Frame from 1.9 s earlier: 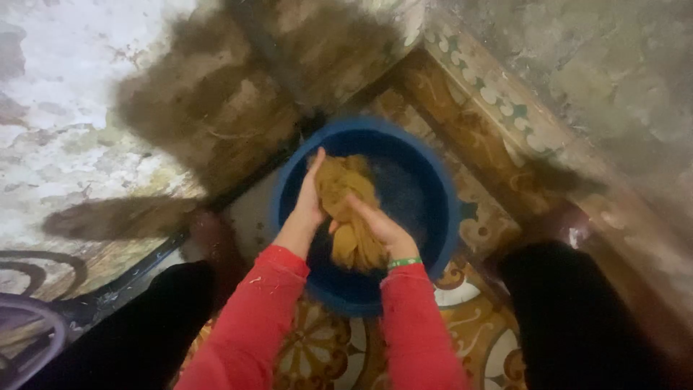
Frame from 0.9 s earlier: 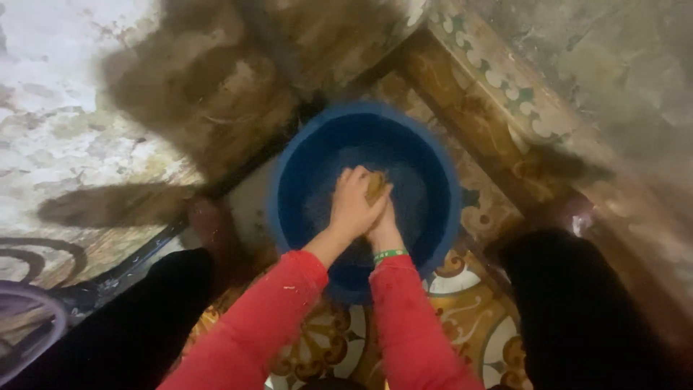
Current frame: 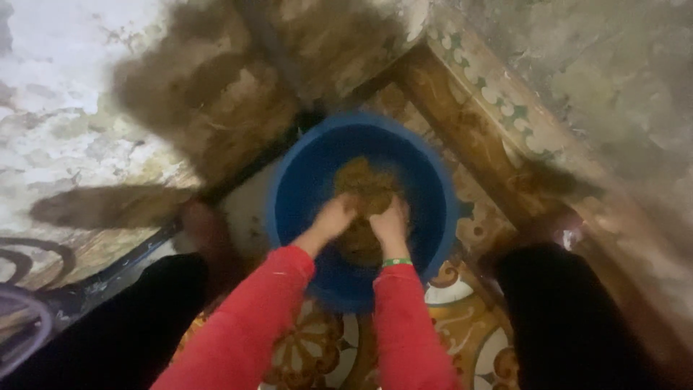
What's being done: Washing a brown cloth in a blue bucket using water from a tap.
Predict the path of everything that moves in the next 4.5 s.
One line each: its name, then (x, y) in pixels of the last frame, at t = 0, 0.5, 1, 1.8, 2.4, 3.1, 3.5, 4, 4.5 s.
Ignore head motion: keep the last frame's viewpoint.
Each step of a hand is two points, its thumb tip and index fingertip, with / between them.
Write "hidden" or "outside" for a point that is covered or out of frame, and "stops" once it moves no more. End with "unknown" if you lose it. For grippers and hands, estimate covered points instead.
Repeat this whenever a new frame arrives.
brown cloth: (365, 200) (334, 148) (381, 194) (375, 185) (384, 210) (397, 236) (382, 219) (328, 185) (248, 125)
blue plastic bucket: (362, 210) (362, 210) (362, 210) (362, 210) (362, 210) (362, 210) (362, 210) (393, 199) (361, 264)
left hand: (352, 206)/(351, 191) (279, 137)/(300, 134) (402, 215)/(372, 172) (366, 217)/(369, 196) (363, 184)/(380, 173) (425, 291)/(430, 285) (408, 278)/(407, 268) (328, 129)/(314, 119) (204, 45)/(205, 36)
right hand: (369, 214)/(393, 189) (362, 208)/(366, 189) (388, 209)/(390, 178) (426, 157)/(414, 138) (435, 197)/(417, 183) (372, 217)/(382, 221) (379, 199)/(381, 195) (376, 279)/(390, 270) (386, 267)/(393, 236)

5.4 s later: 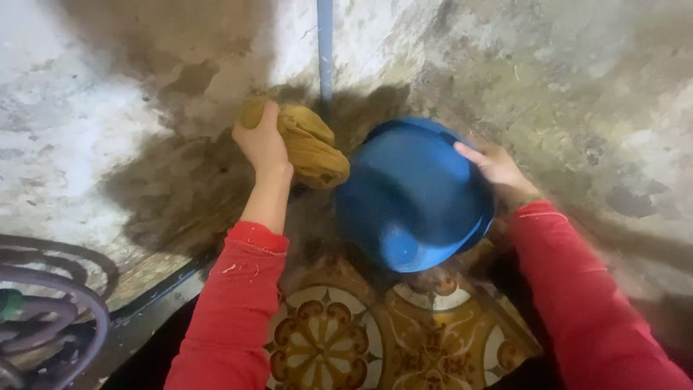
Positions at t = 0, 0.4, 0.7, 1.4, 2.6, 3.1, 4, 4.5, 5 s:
brown cloth: (305, 143) (309, 139) (348, 140) (357, 224) hidden hidden (365, 223) (357, 221) (358, 187)
blue plastic bucket: (414, 195) (404, 200) (384, 205) (367, 182) stops
left hand: (270, 102)/(260, 101) (282, 97)/(274, 92) (325, 113)/(317, 106) (375, 153)/(380, 147) (353, 36)/(361, 32) (360, 101)/(362, 98) (372, 200)/(374, 203) (353, 216)/(348, 223) (407, 173)/(397, 177)
right hand: (458, 147)/(457, 159) (444, 188)/(447, 178) (385, 269)/(377, 251) (367, 167)/(367, 166) outside outside (375, 192)/(372, 189) (364, 234)/(360, 231) (401, 181)/(386, 179)

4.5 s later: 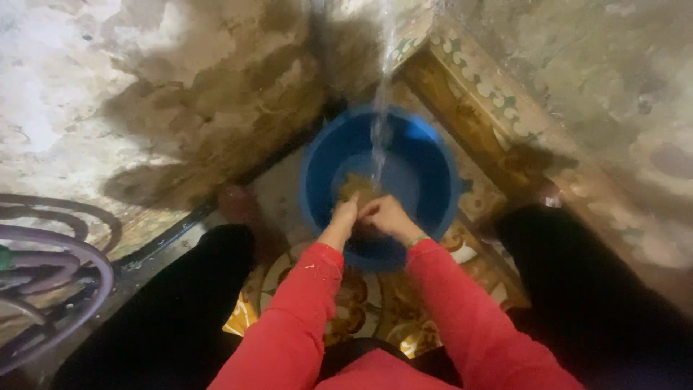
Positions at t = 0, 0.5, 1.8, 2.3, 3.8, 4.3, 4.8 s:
brown cloth: (360, 197) (361, 177) (355, 192) (385, 204) (370, 187) (374, 205) (369, 202)
left hand: (356, 190)/(350, 195) (422, 179)/(408, 178) (405, 179)/(399, 181) (401, 149)/(394, 146) (412, 148)/(403, 134) (384, 151)/(377, 142) (372, 154)/(367, 149)
right hand: (366, 219)/(362, 215) (413, 163)/(396, 159) (392, 171)/(379, 166) (403, 203)/(404, 190) (408, 128)/(394, 125) (384, 146)/(373, 150) (381, 154)/(368, 156)

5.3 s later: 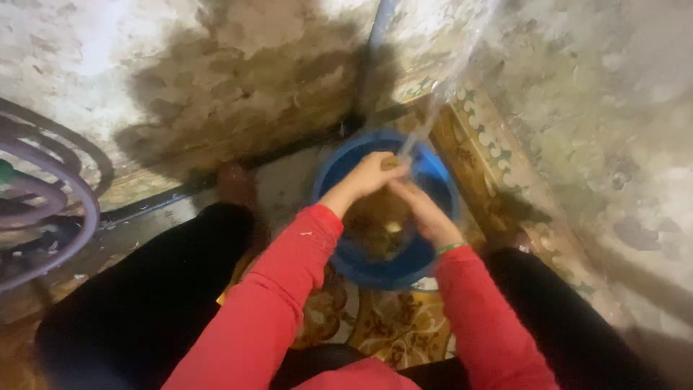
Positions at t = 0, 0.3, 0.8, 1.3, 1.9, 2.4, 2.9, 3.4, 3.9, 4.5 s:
brown cloth: (379, 211) (389, 200) (492, 152) (365, 195) (360, 203) (381, 213) (399, 208) (394, 199) (394, 203) (356, 217)
left hand: (402, 167)/(396, 166) (397, 178)/(399, 174) (378, 181)/(386, 175) (435, 181)/(423, 179) (420, 190)/(410, 185) (357, 206)/(352, 182) (414, 221)/(410, 201) (394, 194)/(384, 177) (403, 199)/(398, 183) (367, 198)/(355, 201)
right hand: (398, 183)/(385, 183) (425, 173)/(424, 160) (595, 120)/(586, 98) (418, 176)/(395, 166) (407, 187)/(394, 183) (431, 204)/(418, 207) (396, 214)/(369, 207) (406, 188)/(381, 177) (381, 190)/(367, 179) (339, 210)/(341, 213)

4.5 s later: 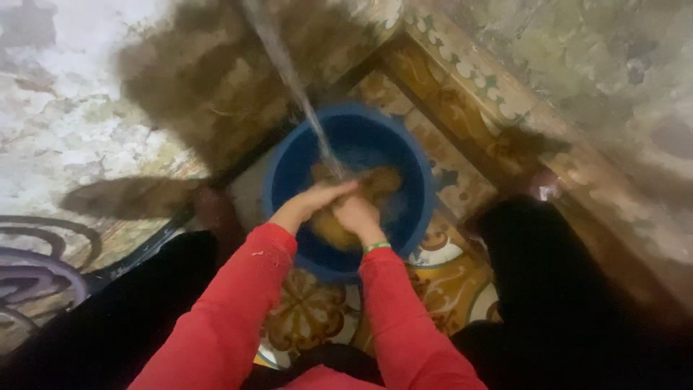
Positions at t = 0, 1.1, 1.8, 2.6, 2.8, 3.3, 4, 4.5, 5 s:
brown cloth: (352, 203) (359, 200) (325, 209) (345, 192) (348, 187) (330, 191) (345, 196) (350, 193) (342, 177)
left hand: (350, 182)/(346, 185) (369, 201)/(357, 192) (316, 179)/(308, 179) (339, 207)/(328, 190) (359, 206)/(353, 199) (298, 164)/(296, 173) (328, 219)/(329, 194) (346, 187)/(339, 187) (309, 209)/(300, 205)
right hand: (332, 201)/(339, 201) (364, 179)/(338, 180) (336, 178)/(323, 180) (363, 190)/(374, 192) (366, 181)/(342, 187) (352, 164)/(354, 166) (360, 196)/(373, 193) (356, 182)/(340, 179) (377, 173)/(371, 168)

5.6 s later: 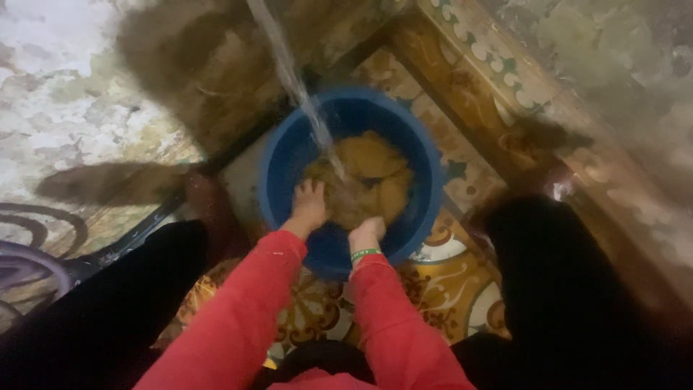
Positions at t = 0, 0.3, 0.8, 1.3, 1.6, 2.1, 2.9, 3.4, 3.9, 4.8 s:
brown cloth: (357, 181) (376, 177) (357, 175) (372, 187) (381, 186) (365, 179) (384, 181) (377, 182) (377, 177) (367, 191)
left hand: (335, 213)/(327, 186) (368, 204)/(355, 184) (320, 172)/(313, 165) (349, 197)/(342, 183) (383, 204)/(372, 189) (344, 179)/(334, 164) (386, 213)/(370, 205) (372, 207)/(360, 194) (358, 208)/(361, 198) (361, 193)/(358, 177)
right hand: (378, 211)/(367, 203) (375, 191)/(351, 188) (377, 169)/(374, 164) (386, 195)/(372, 196) (382, 190)/(364, 184) (393, 173)/(379, 171) (384, 176)/(361, 170) (372, 179)/(342, 171) (366, 175)/(342, 169) (384, 176)/(385, 179)

